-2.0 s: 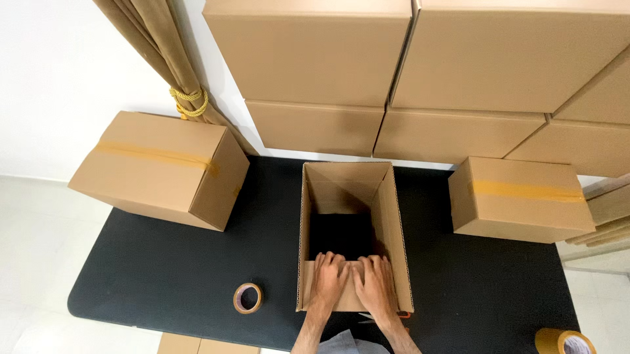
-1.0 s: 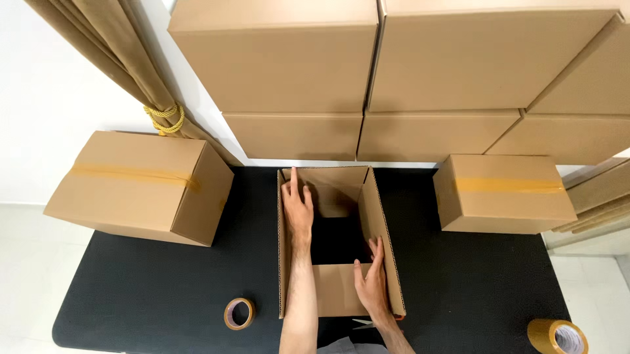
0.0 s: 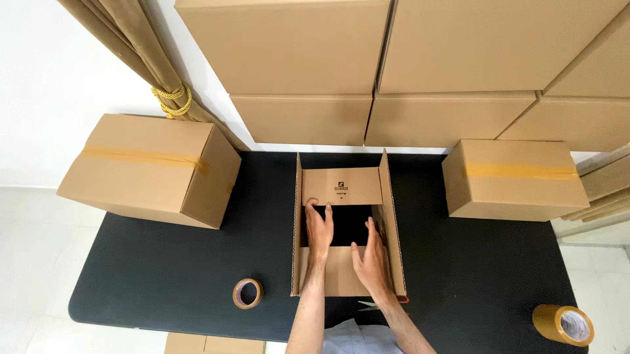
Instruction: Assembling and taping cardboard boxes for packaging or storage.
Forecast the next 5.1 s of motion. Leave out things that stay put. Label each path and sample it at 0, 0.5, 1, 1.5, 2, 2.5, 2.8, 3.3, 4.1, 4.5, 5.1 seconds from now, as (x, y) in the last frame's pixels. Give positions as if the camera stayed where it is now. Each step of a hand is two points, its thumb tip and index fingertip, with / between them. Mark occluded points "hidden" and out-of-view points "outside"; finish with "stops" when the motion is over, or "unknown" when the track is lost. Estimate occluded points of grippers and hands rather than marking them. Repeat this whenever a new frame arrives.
left hand: (327, 204)/(318, 202) (322, 205)/(316, 201) (317, 208)/(314, 200) (316, 210)/(311, 199) (318, 211)/(313, 199) (320, 211)/(312, 199) (348, 226)/(325, 210) (302, 228)/(293, 205) (350, 232)/(322, 209) (348, 234)/(325, 212) (345, 232)/(331, 213)
right hand: (354, 244)/(371, 219) (341, 229)/(351, 210) (363, 246)/(358, 231) (380, 240)/(388, 220) (348, 250)/(364, 221) (340, 258)/(351, 232) (343, 264)/(351, 238) (344, 256)/(355, 229) (345, 257)/(354, 230) (355, 250)/(359, 230) (345, 256)/(358, 229)

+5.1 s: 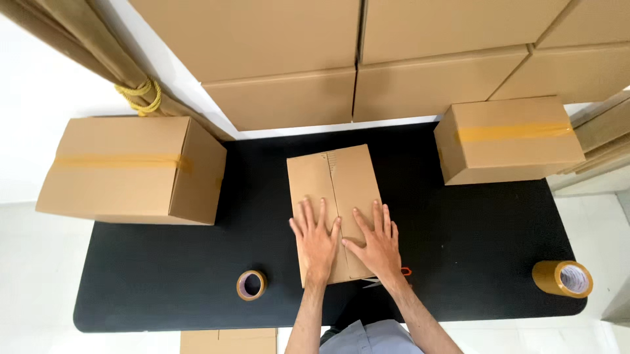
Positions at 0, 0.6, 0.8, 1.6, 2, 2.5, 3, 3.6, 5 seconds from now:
single roll of brown packing tape: (252, 284) (252, 284) (252, 284) (250, 284) (256, 249) (313, 207) (334, 217) stops
left hand: (340, 218)/(324, 199) (286, 256)/(293, 249) (263, 285)/(262, 281) (265, 285)/(262, 284) (265, 255)/(256, 248) (331, 225)/(324, 213) (344, 237)/(344, 219) (348, 236)/(353, 227) (348, 237)/(353, 228)
right hand: (342, 242)/(354, 213) (335, 261)/(336, 237) (332, 258)/(334, 235) (333, 260)/(329, 238) (333, 261)/(329, 240) (333, 262)/(342, 233) (335, 254)/(354, 237) (351, 218)/(346, 208) (349, 220)/(346, 209)

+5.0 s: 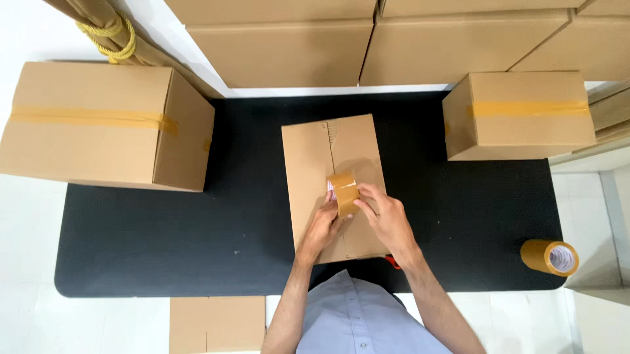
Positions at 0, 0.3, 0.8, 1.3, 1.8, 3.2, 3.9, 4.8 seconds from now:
right hand: (356, 201)/(354, 188) (359, 203)/(356, 192) (357, 204)/(356, 191) (358, 204)/(353, 194) (352, 208)/(354, 203) (353, 203)/(353, 191) stops

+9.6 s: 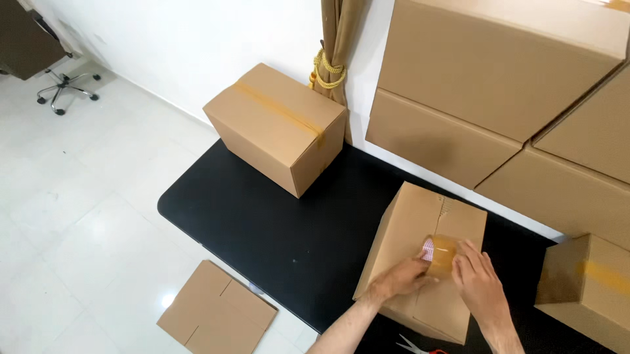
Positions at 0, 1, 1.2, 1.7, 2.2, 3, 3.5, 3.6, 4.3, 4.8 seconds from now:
single roll of brown packing tape: (439, 256) (439, 251) (441, 250) (442, 245) (448, 245) (447, 238) (448, 240) (450, 238) (460, 243) (451, 230)
left hand: (439, 281)/(434, 277) (436, 273)/(442, 268) (438, 271)/(445, 266) (437, 267)/(441, 257) (446, 266)/(450, 266) (442, 260)/(435, 256) (447, 268)/(441, 252) (444, 261)/(446, 252) (470, 268)/(454, 269) (430, 244)/(423, 253)
right hand: (455, 266)/(457, 265) (446, 253)/(454, 253) (447, 254)/(454, 253) (444, 257)/(444, 248) (453, 257)/(452, 245) (456, 246)/(467, 244) (470, 237)/(481, 240) (478, 233)/(489, 238) (497, 224)/(509, 232) (488, 240)/(502, 243)

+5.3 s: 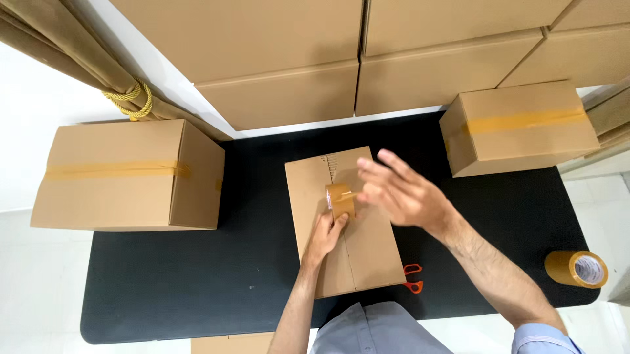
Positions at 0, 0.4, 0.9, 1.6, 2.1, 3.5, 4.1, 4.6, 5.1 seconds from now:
single roll of brown packing tape: (341, 202) (339, 196) (345, 212) (342, 216) (344, 227) (349, 233) (349, 235) (344, 230) (347, 229)
left hand: (348, 212)/(342, 229) (343, 197)/(356, 206) (346, 212)/(363, 210) (340, 207)/(362, 220) (335, 211)/(358, 222) (340, 213)/(364, 225) stops
right hand: (354, 194)/(366, 190) (359, 173)/(372, 175) (329, 110)/(337, 113) (326, 100)/(334, 101) (326, 120)/(336, 122) (331, 140)/(340, 144) (334, 160)/(339, 166) (355, 161)/(350, 163) (335, 135)/(335, 160)

